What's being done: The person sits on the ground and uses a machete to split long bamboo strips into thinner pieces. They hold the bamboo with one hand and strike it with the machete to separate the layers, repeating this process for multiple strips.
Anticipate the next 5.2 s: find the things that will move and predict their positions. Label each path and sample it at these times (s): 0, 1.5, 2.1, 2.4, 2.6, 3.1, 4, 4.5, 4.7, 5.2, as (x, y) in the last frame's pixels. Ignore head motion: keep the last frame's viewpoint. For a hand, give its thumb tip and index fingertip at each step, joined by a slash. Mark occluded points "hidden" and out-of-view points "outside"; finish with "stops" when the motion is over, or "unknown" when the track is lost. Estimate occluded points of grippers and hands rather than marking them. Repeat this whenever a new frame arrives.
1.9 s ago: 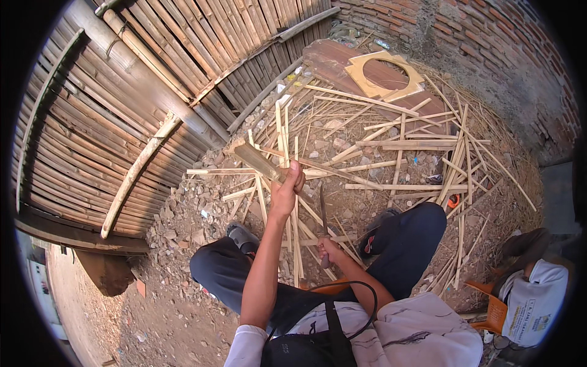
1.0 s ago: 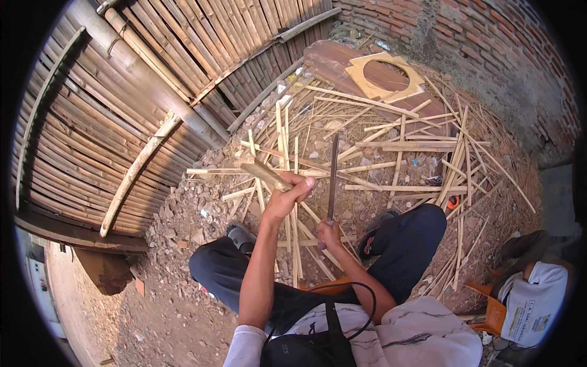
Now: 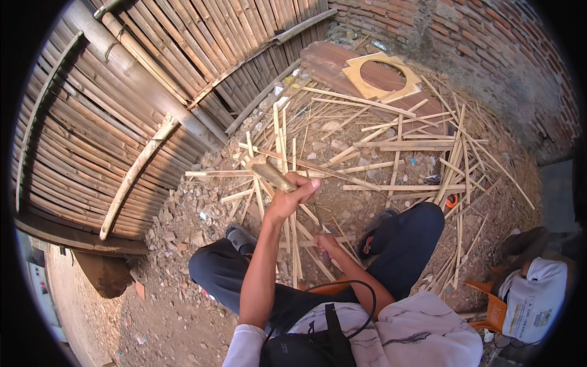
machete: (324, 233) (326, 193) (318, 215) (326, 232) (329, 239) (334, 216) (325, 207) (319, 212) (328, 205) (334, 201)
long bamboo strip: (292, 188) (296, 182) (284, 176) (319, 167) (347, 165) (336, 163) (287, 172) (285, 172) (279, 172) (269, 169)
left hand: (315, 179)/(294, 200) (306, 161)/(306, 187) (285, 154)/(293, 178) (330, 153)/(322, 160) (360, 166)/(344, 155) (354, 154)/(352, 161) (303, 173)/(292, 185) (299, 173)/(287, 184) (294, 180)/(284, 186) (289, 171)/(279, 183)

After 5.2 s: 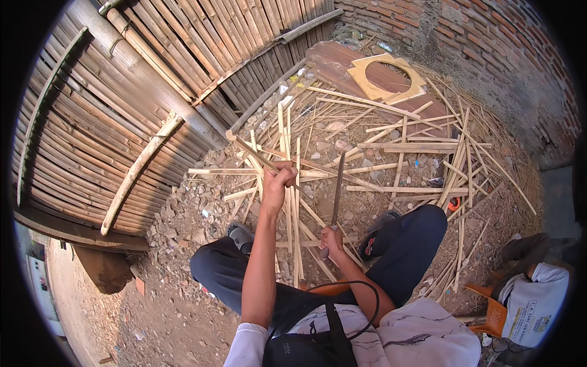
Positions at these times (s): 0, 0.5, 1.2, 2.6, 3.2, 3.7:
machete: (337, 202) (338, 200) (333, 183) (321, 217) (302, 188) (320, 182)
long bamboo strip: (273, 168) (266, 170) (266, 166) (280, 168) (265, 170) (257, 195)
left hand: (294, 170)/(283, 182) (285, 167)/(275, 182) (285, 160)/(278, 177) (294, 166)/(286, 182) (286, 168)/(275, 182) (275, 186)/(266, 202)
right hand: (322, 231)/(327, 234) (324, 229)/(328, 233) (331, 221)/(333, 223) (319, 239)/(321, 243) (323, 221)/(327, 216) (348, 192)/(348, 184)

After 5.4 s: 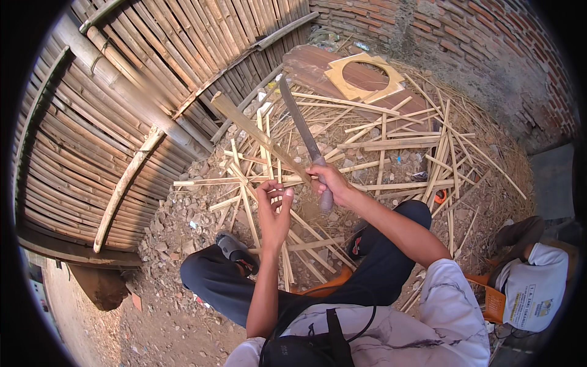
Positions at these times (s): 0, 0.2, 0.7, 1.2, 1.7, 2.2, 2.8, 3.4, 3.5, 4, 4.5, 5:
machete: (308, 139) (327, 126) (333, 128) (348, 129) (390, 118) (365, 102) (366, 103) (435, 108) (446, 114) (400, 72) (321, 115) (297, 150)
long bamboo strip: (280, 153) (317, 123) (349, 160) (293, 178) (213, 202) (291, 177) (321, 194) (335, 163) (324, 168) (307, 177) (313, 214) (298, 226)
left hand: (290, 192)/(281, 184) (309, 218)/(317, 223) (272, 186)/(290, 176) (224, 195)/(227, 192) (164, 202)/(168, 191) (295, 182)/(302, 181) (322, 216)/(323, 208) (293, 205)/(284, 205) (287, 202)/(277, 204) (283, 236)/(272, 238) (304, 258)/(302, 253) (305, 202)/(311, 213)
right hand: (310, 169)/(311, 173) (324, 147)/(321, 151) (336, 145)/(339, 152) (337, 143)/(339, 147) (376, 128)/(377, 131) (353, 119)/(353, 128) (344, 128)/(351, 134) (420, 104)/(416, 99) (428, 105)/(424, 104) (396, 115)/(391, 130) (327, 169)/(342, 172) (320, 173)/(337, 170)

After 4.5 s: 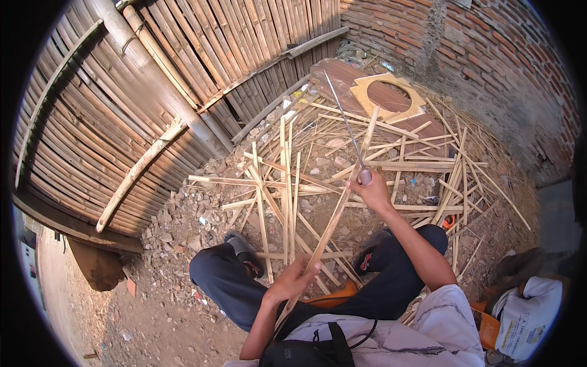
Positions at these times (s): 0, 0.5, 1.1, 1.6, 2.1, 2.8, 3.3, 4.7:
machete: (349, 130) (323, 161) (342, 177) (341, 167) (340, 162) (320, 181) (321, 180) (356, 139)
long bamboo strip: (331, 225) (314, 235) (325, 239) (325, 236) (321, 231) (322, 230) (323, 230) (319, 233)
left hand: (318, 266)/(315, 261) (324, 213)/(328, 224) (336, 224)/(334, 242) (330, 232)/(327, 249) (324, 235)/(322, 248) (324, 233)/(324, 246) (324, 234)/(322, 250) (321, 237)/(318, 250)
right hand: (349, 183)/(363, 187) (343, 186)/(358, 185) (370, 199)/(372, 193) (371, 192)/(371, 189) (372, 188)/(374, 184) (367, 192)/(364, 184) (368, 192)/(366, 182) (389, 171)/(387, 163)

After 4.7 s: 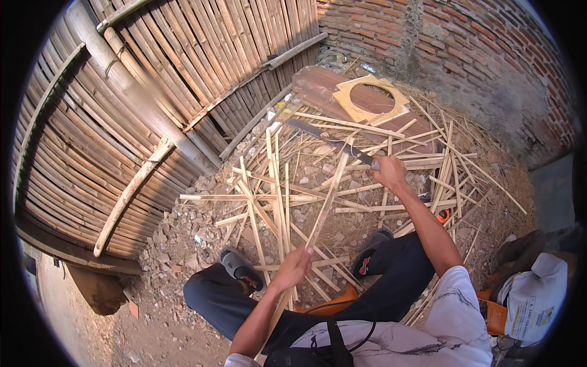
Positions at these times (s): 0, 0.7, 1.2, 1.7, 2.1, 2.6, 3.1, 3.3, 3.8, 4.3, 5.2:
machete: (339, 145) (327, 160) (379, 118) (304, 172) (337, 137) (298, 185) (298, 180) (289, 196) (295, 201) (297, 194) (383, 131)
left hand: (314, 247)/(312, 259) (312, 248)/(311, 261) (308, 238)/(314, 252) (314, 228)/(315, 219) (320, 244)/(327, 237) (312, 228)/(316, 242) (312, 233)/(314, 241) (314, 233)/(315, 243) (316, 236)/(316, 243) (316, 238)/(315, 248) (310, 239)/(312, 251)
right hand: (376, 173)/(373, 166) (370, 177)/(369, 168) (391, 158)/(395, 161) (340, 193)/(345, 185) (339, 180)/(343, 185) (335, 204)/(345, 195) (338, 201)/(343, 195) (336, 207)/(338, 199) (340, 206)/(343, 199) (342, 200)/(343, 193) (385, 161)/(388, 168)

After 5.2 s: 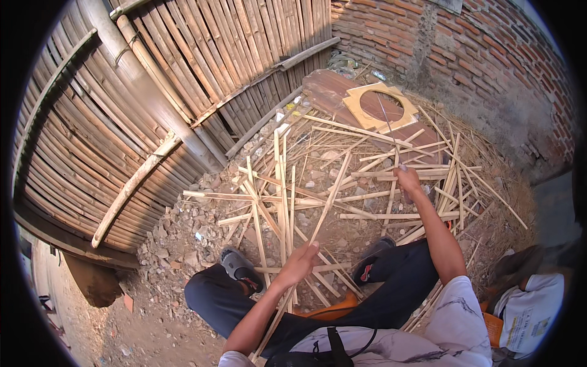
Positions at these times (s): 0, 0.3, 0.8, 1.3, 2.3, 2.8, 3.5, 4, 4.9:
machete: (393, 139) (364, 136) (297, 209) (303, 195) (305, 188) (307, 187) (304, 195) (389, 135) (293, 200)
left hand: (316, 244)/(318, 256) (320, 238)/(319, 249) (324, 238)/(320, 244) (320, 240)/(320, 248) (321, 244)/(319, 255) (320, 242)/(318, 259) (319, 244)/(316, 255) (308, 237)/(308, 251) (315, 235)/(310, 243)
right hand: (394, 170)/(396, 177) (377, 178)/(381, 180) (341, 221)/(345, 217) (344, 216)/(347, 213) (345, 211)/(348, 208) (346, 209)/(348, 204) (349, 209)/(350, 203) (388, 167)/(394, 174) (325, 222)/(335, 213)

